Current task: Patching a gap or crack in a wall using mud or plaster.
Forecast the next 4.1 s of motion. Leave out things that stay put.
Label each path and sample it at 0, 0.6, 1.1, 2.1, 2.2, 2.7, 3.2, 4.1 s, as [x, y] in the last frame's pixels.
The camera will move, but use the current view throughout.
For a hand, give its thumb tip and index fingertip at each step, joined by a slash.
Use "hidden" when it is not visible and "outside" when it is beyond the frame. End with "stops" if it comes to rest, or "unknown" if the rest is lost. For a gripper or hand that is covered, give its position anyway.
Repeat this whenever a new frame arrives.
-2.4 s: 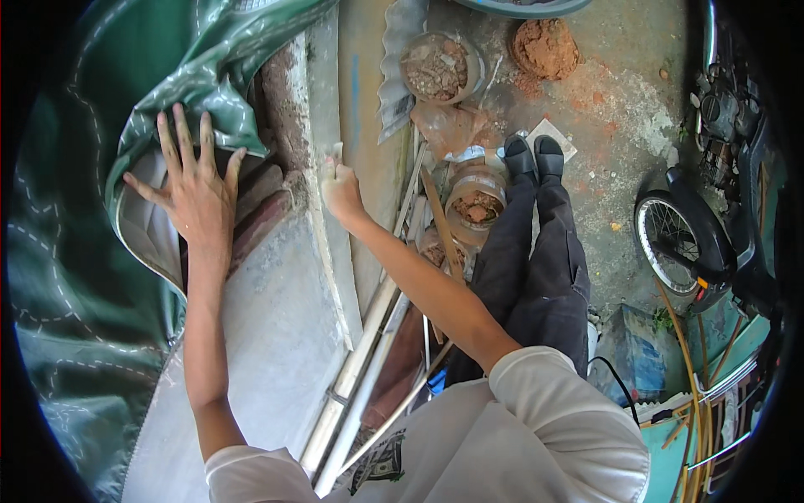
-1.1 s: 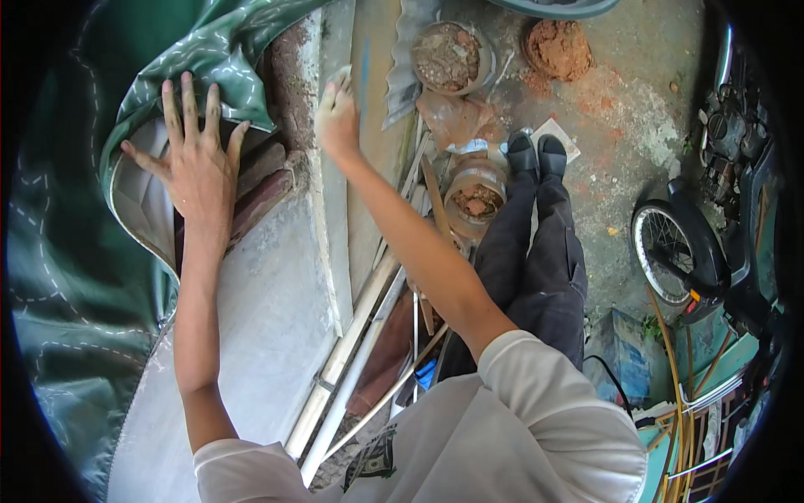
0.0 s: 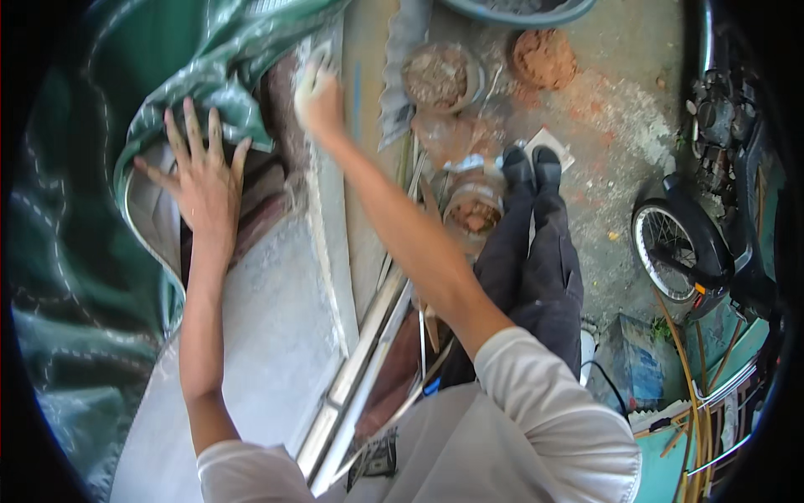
folded piece of sandpaper: [319, 58] [437, 162] [498, 137] [495, 140] [498, 138] [517, 74] [479, 18] [334, 60]
green patterned tarp: [82, 214] [89, 186] [76, 213] [91, 227] [91, 217] [90, 187] [99, 176] [111, 157]
left hand: [242, 143]/[213, 112] [253, 139]/[270, 112] [229, 54]/[239, 30] outside outside [194, 13]/outside outside outside
right hand: [311, 62]/[322, 47] [441, 163]/[436, 158] [509, 134]/[502, 152] [511, 131]/[499, 142] [517, 127]/[502, 134] [535, 64]/[523, 77] [492, 4]/[478, 19] [318, 62]/[311, 88]

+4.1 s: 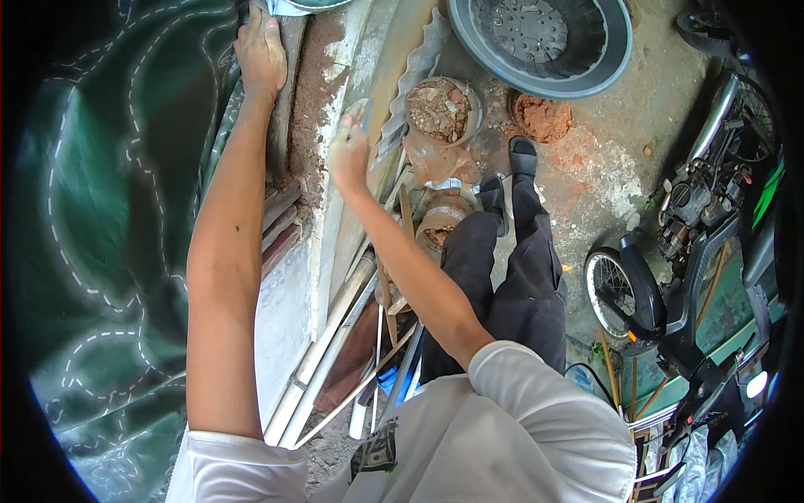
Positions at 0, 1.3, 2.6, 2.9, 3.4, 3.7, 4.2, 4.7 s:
folded piece of sandpaper: [357, 113] [355, 112] [350, 116] [343, 119] [346, 123] [356, 125] [351, 124] [348, 145]
green patterned tarp: [132, 189] [107, 224] [119, 191] [118, 189] [115, 198] [114, 204] [112, 201] [115, 181]
left hand: [274, 20]/outside [336, 24]/outside stops
right hand: [343, 114]/[331, 133] [349, 112]/[341, 124] [344, 124]/[335, 131] [342, 117]/[329, 142] [351, 119]/[336, 138] [354, 124]/[339, 143] [345, 125]/[331, 145] [354, 136]/[341, 158]

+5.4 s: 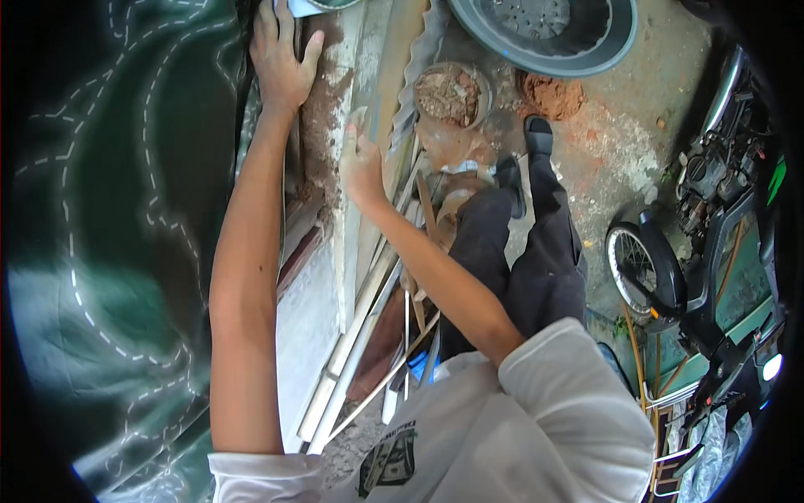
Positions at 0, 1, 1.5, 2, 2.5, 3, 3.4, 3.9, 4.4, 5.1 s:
folded piece of sandpaper: [356, 121] [367, 88] [359, 88] [362, 80] [363, 70] [358, 69] [377, 60] [374, 45] [379, 35] [624, 140]
green patterned tarp: [132, 214] [129, 220] [129, 218] [124, 210] [127, 215] [129, 211] [125, 208] [125, 209] [141, 199] [146, 73]
right hand: [364, 116]/[362, 125] [356, 99]/[348, 123] [359, 85]/[350, 112] [362, 76]/[349, 100] [365, 61]/[352, 90] [371, 55]/[363, 73] [364, 69]/[352, 86] [368, 52]/[356, 76] [377, 40]/[369, 60] [651, 146]/[632, 138]

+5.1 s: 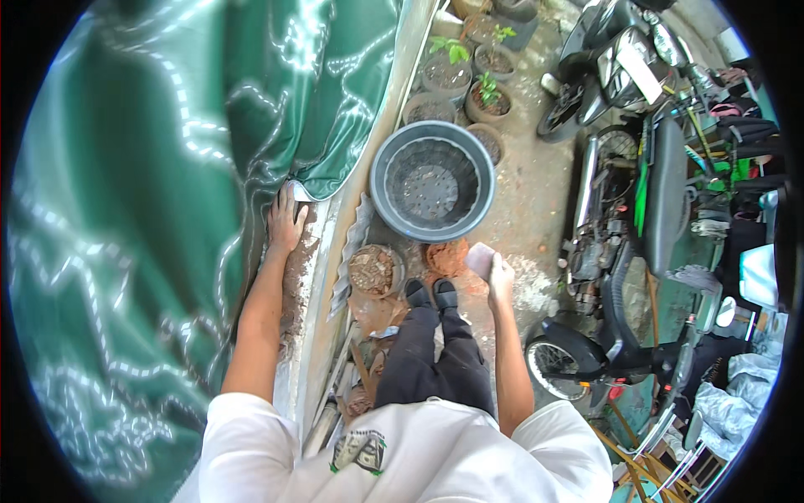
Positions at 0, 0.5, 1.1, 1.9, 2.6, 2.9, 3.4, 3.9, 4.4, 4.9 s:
folded piece of sandpaper: [480, 260] [451, 214] [464, 148] [404, 295] [382, 318] [424, 296] [462, 335] [439, 322] [382, 248] [286, 197]
green patterned tarp: [176, 189] [239, 164] [239, 164] [239, 164] [239, 164] [239, 164] [239, 164] [240, 142] [226, 132] [230, 133]
left hand: [306, 208]/[292, 183] [331, 237]/[321, 221] [318, 328]/[309, 313] [379, 307]/[366, 280] [367, 316]/[359, 309] [421, 289]/[415, 284] [458, 331]/[451, 326] [436, 323]/[434, 313] [373, 242]/[372, 233] [269, 205]/[269, 196]
right hand: [497, 255]/[486, 257] [470, 209]/[461, 205] [475, 139]/[465, 147] [405, 288]/[387, 282] [436, 81]/[427, 83] [395, 77]/[397, 75] [351, 103]/[349, 114] [315, 104]/[304, 123] [313, 103]/[301, 122] [324, 105]/[320, 110]

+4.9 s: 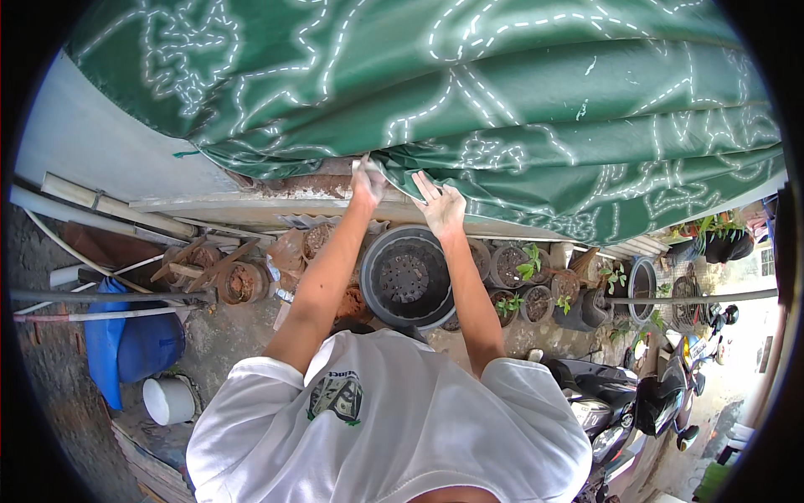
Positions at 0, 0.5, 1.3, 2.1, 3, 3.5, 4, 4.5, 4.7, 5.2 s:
folded piece of sandpaper: [373, 167] hidden hidden hidden hidden hidden [365, 170] [356, 195] [383, 252] [377, 277]
green patterned tarp: [421, 101] [418, 113] [434, 77] [398, 136] [403, 131] [406, 118] [416, 130] [312, 65] stops
left hand: [365, 155]/[372, 153] [378, 128]/[385, 126] [345, 148]/[347, 145] [340, 145]/[340, 145] [377, 158]/[375, 152] [379, 153]/[379, 150] [371, 166]/[372, 166] [362, 184]/[366, 186] [384, 234]/[393, 240] [378, 259]/[383, 264]
right hand: [446, 185]/[441, 184] [416, 184]/[406, 182] [400, 191]/[399, 188] [390, 198]/[390, 196] [449, 256]/[441, 254] [473, 267]/[464, 265] [455, 257]/[445, 251] [463, 258]/[453, 251] [441, 266]/[433, 264] [377, 278]/[380, 273]

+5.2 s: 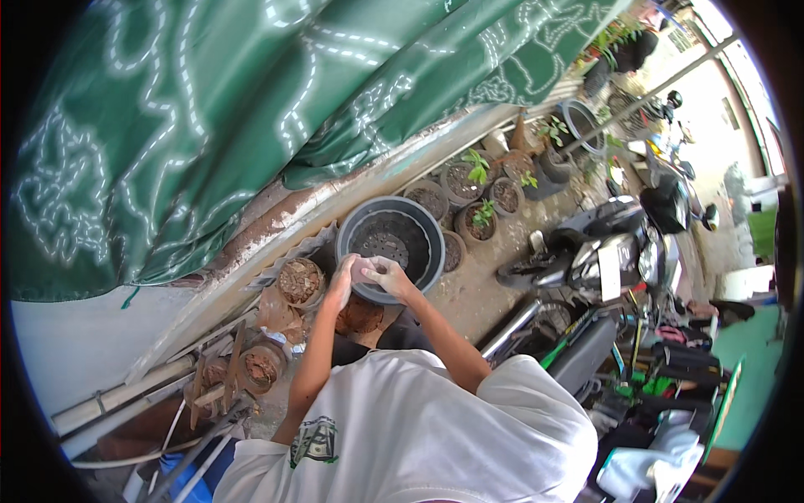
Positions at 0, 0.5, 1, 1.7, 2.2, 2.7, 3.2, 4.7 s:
folded piece of sandpaper: [362, 270] [343, 299] [355, 291] [365, 293] [334, 304] [354, 307] [327, 273] [306, 219]
left hand: [351, 255]/[359, 256] [331, 290]/[328, 289] [340, 290]/[336, 286] [297, 289]/[299, 287] [277, 273]/[278, 271] [288, 228]/[296, 221] [272, 259]/[278, 254] [272, 271]/[276, 271]
right hand: [363, 270]/[362, 265] [346, 298]/[339, 290] [360, 285]/[352, 281] [374, 285]/[363, 284] [352, 298]/[338, 295] [375, 304]/[361, 301] [340, 273]/[332, 268] [313, 209]/[317, 214]

